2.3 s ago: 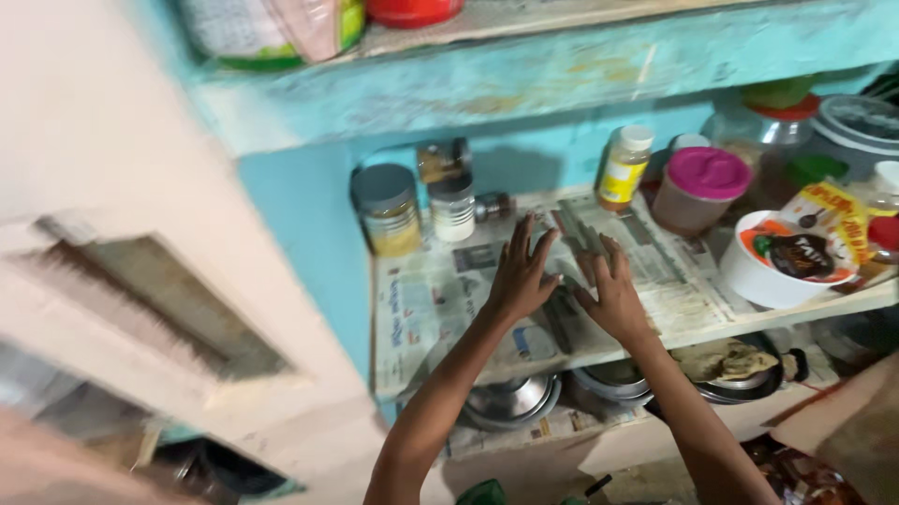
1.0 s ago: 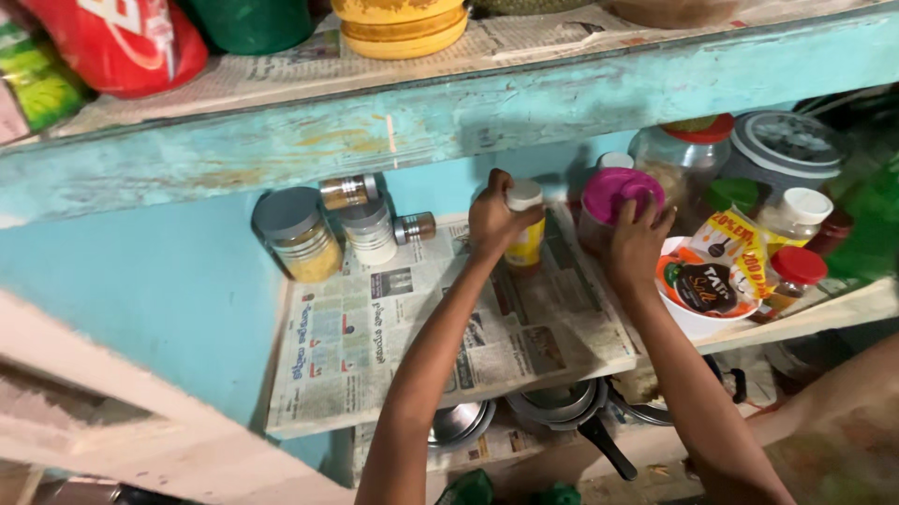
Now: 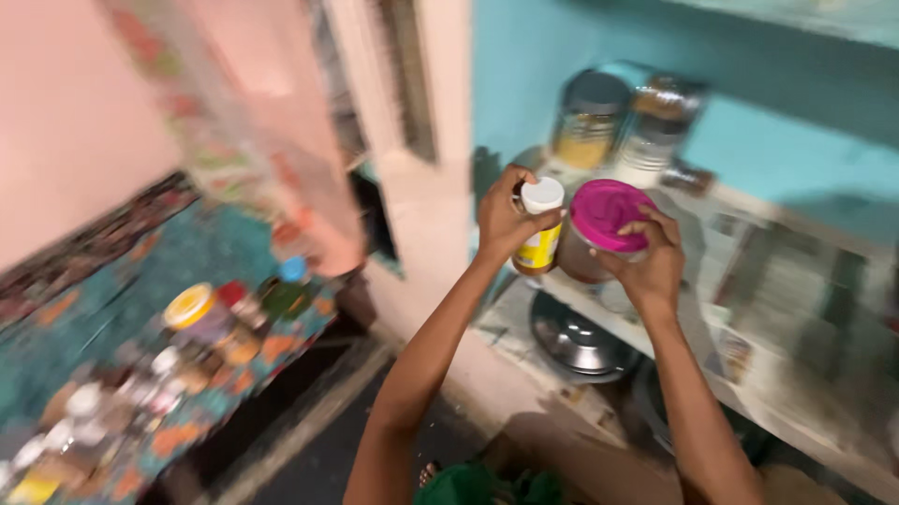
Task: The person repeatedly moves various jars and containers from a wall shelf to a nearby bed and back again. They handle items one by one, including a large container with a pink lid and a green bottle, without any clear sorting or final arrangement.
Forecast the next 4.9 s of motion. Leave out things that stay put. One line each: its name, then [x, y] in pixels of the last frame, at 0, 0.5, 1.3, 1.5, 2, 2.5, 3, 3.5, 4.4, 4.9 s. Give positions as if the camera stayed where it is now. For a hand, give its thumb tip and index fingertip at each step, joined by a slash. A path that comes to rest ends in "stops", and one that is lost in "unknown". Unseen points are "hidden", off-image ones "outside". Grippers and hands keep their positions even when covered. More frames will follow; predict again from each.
small yellow-label bottle with white cap: [538, 227] [295, 273] [71, 420] [59, 449] [105, 442] [130, 429] [136, 435] stops
translucent plastic pickle container: [597, 245] [365, 257] [175, 303] [134, 318] [95, 331] [67, 338] [17, 360] outside outside outside
round pink lid: [612, 215] [379, 226] [168, 274] [124, 289] [83, 306] [49, 316] outside outside outside outside
left hand: [559, 213]/[531, 184] [298, 253]/[263, 242] [61, 396]/[13, 413] [50, 430]/[6, 446] [105, 427]/[77, 442] [119, 424]/[100, 424] [26, 391]/[65, 360] outside outside outside
right hand: [597, 251]/[627, 232] [405, 248]/[416, 234] [203, 288]/[207, 267] [161, 303]/[165, 282] [131, 325]/[136, 305] [111, 333]/[112, 315] [44, 365]/[41, 343] [11, 391]/outside outside outside

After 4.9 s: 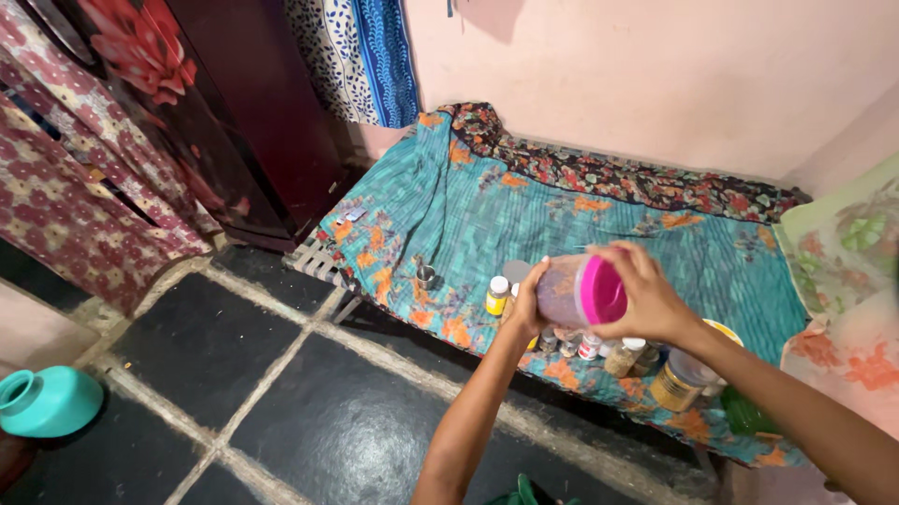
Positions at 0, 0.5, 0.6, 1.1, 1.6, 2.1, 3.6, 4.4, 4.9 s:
translucent plastic pickle container: [567, 292] [568, 286] [567, 294] [564, 294] [576, 295] [562, 295] [540, 303] [563, 293] [568, 270]
round pink lid: [603, 292] [646, 264] [682, 244] [702, 263] [689, 268] [604, 292] [575, 310] [594, 298] [600, 261]
left hand: [543, 259]/[568, 262] [522, 256]/[559, 263] [521, 256]/[561, 256] [522, 249]/[567, 240] [525, 250]/[566, 240] [529, 265]/[559, 269] [516, 271]/[541, 280] [542, 260]/[566, 265] [550, 242]/[576, 255]
right hand: [595, 335]/[595, 251] [631, 308]/[646, 217] [684, 261]/[704, 188] [759, 251]/[698, 227] [696, 293]/[710, 222] [599, 346]/[587, 258] [594, 354]/[558, 292] [593, 349]/[567, 301] [590, 311]/[576, 249]

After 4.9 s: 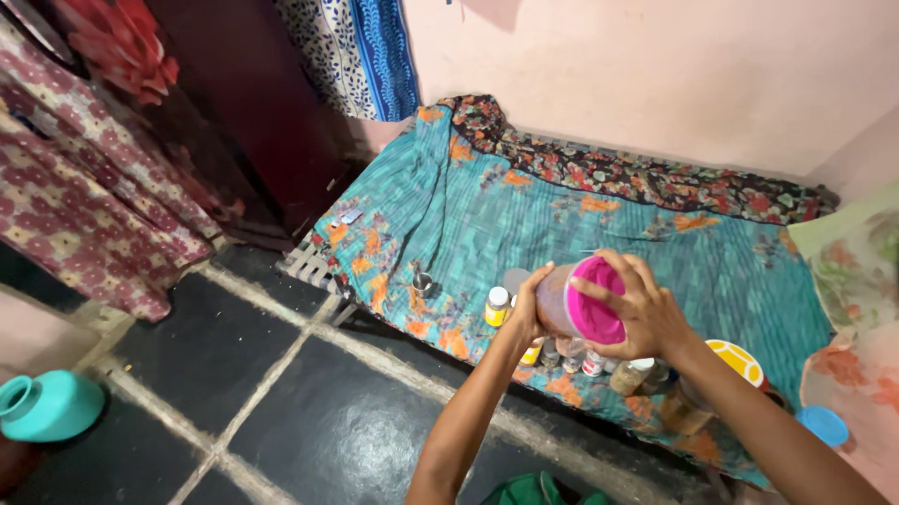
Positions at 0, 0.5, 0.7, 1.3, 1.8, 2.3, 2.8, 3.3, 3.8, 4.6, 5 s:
translucent plastic pickle container: [565, 300] [548, 263] [519, 269] [470, 327] [479, 333] [460, 314] stops
round pink lid: [598, 299] [562, 247] [525, 262] [472, 321] [480, 329] [463, 303] stops
left hand: [547, 263]/[576, 275] [538, 270]/[525, 263] [525, 283]/[503, 277] [471, 329]/[456, 336] [481, 338]/[453, 331] [527, 305]/[520, 277] [686, 363]/[695, 323] outside unknown
right hand: [588, 347]/[573, 282] [553, 287]/[571, 217] [519, 293]/[528, 231] [532, 336]/[536, 310] [536, 343]/[538, 316] [553, 320]/[570, 287] [704, 419]/[738, 375] outside unknown

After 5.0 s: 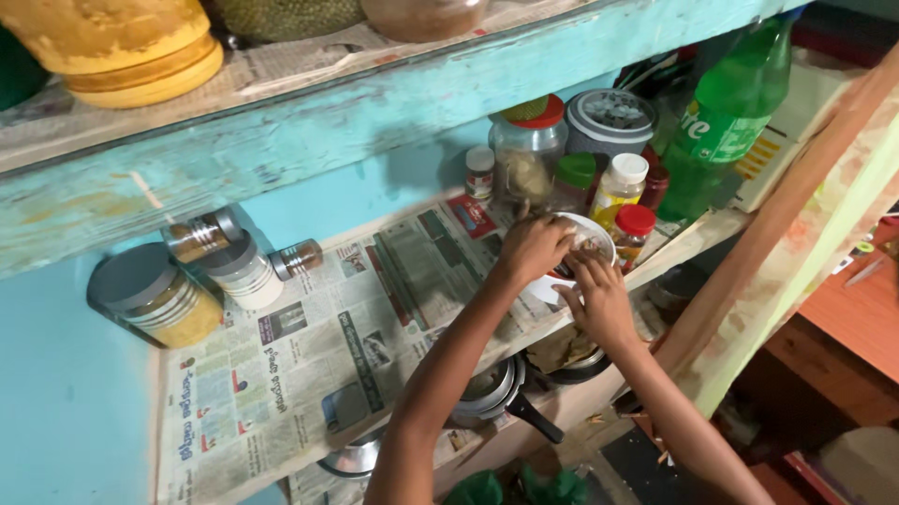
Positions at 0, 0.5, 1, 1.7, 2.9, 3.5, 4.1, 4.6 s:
white plastic tub with salt packet: [573, 258] [568, 261] [571, 258] [532, 276] outside hidden hidden hidden
small glass jar with red lid: [629, 236] [629, 236] [644, 241] [621, 252] outside hidden outside outside
left hand: [572, 241]/[572, 225] [572, 309]/[574, 247] [570, 302]/[567, 263] [518, 313]/[522, 298] outside unknown
right hand: [558, 288]/[572, 255] [629, 269]/[679, 236] [630, 261]/[656, 241] [632, 264]/[621, 251] outside unknown

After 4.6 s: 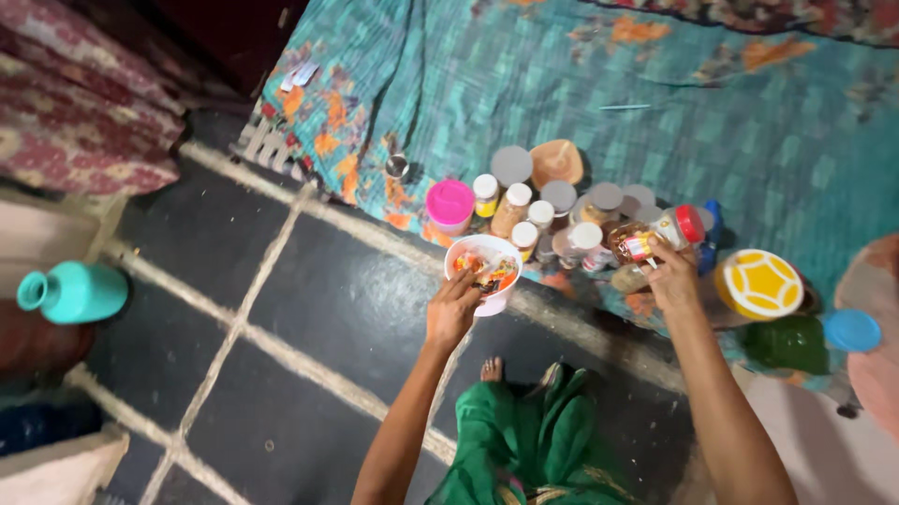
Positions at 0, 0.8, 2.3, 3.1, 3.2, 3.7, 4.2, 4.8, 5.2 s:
white plastic tub with salt packet: [483, 272] [452, 149] [435, 153] [435, 153] [435, 153] [435, 153] hidden hidden hidden
small glass jar with red lid: [657, 236] [588, 167] [519, 147] [519, 147] [519, 147] [519, 147] [519, 147] hidden hidden
left hand: [480, 299]/[474, 298] [459, 181]/[459, 171] [566, 177]/[553, 127] [699, 406]/[725, 347] [700, 456]/[724, 397] outside outside outside unknown
right hand: [653, 241]/[662, 228] [575, 176]/[600, 161] [594, 187]/[634, 145] [731, 410]/[854, 414] [734, 457]/[866, 475] outside outside unknown

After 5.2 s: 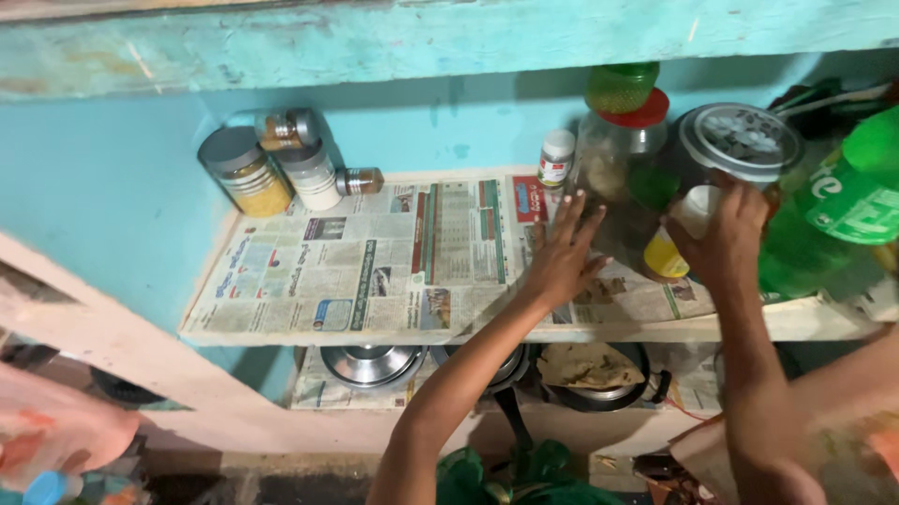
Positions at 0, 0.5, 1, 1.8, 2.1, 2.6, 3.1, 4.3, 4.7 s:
taller yellow-label bottle with white cap: [683, 234] [648, 234] [630, 248] [604, 248] [598, 249] [612, 264] [595, 256] [593, 258] [583, 257]
small jar with green lid: [648, 196] [648, 196] [648, 196] [651, 197] [641, 202] [620, 225] [626, 232] stops
dark red bottle with teal base: [729, 238] [729, 238] [729, 238] [729, 238] [729, 238] [729, 238] [716, 256] [687, 263] [655, 259]
left hand: [610, 260]/[601, 207] [614, 273]/[601, 209] [619, 289]/[626, 221] [608, 283]/[591, 226] [602, 288]/[583, 222] [612, 305]/[604, 236] [601, 294]/[593, 236] [601, 295]/[590, 233] [595, 292]/[577, 240]
right hand: [667, 222]/[714, 176] [636, 240]/[679, 184] [649, 251]/[649, 201] [645, 222]/[675, 172] [630, 214]/[659, 175] [626, 267]/[640, 207] [720, 251]/[751, 214] [670, 291]/[674, 250] [646, 292]/[646, 256]

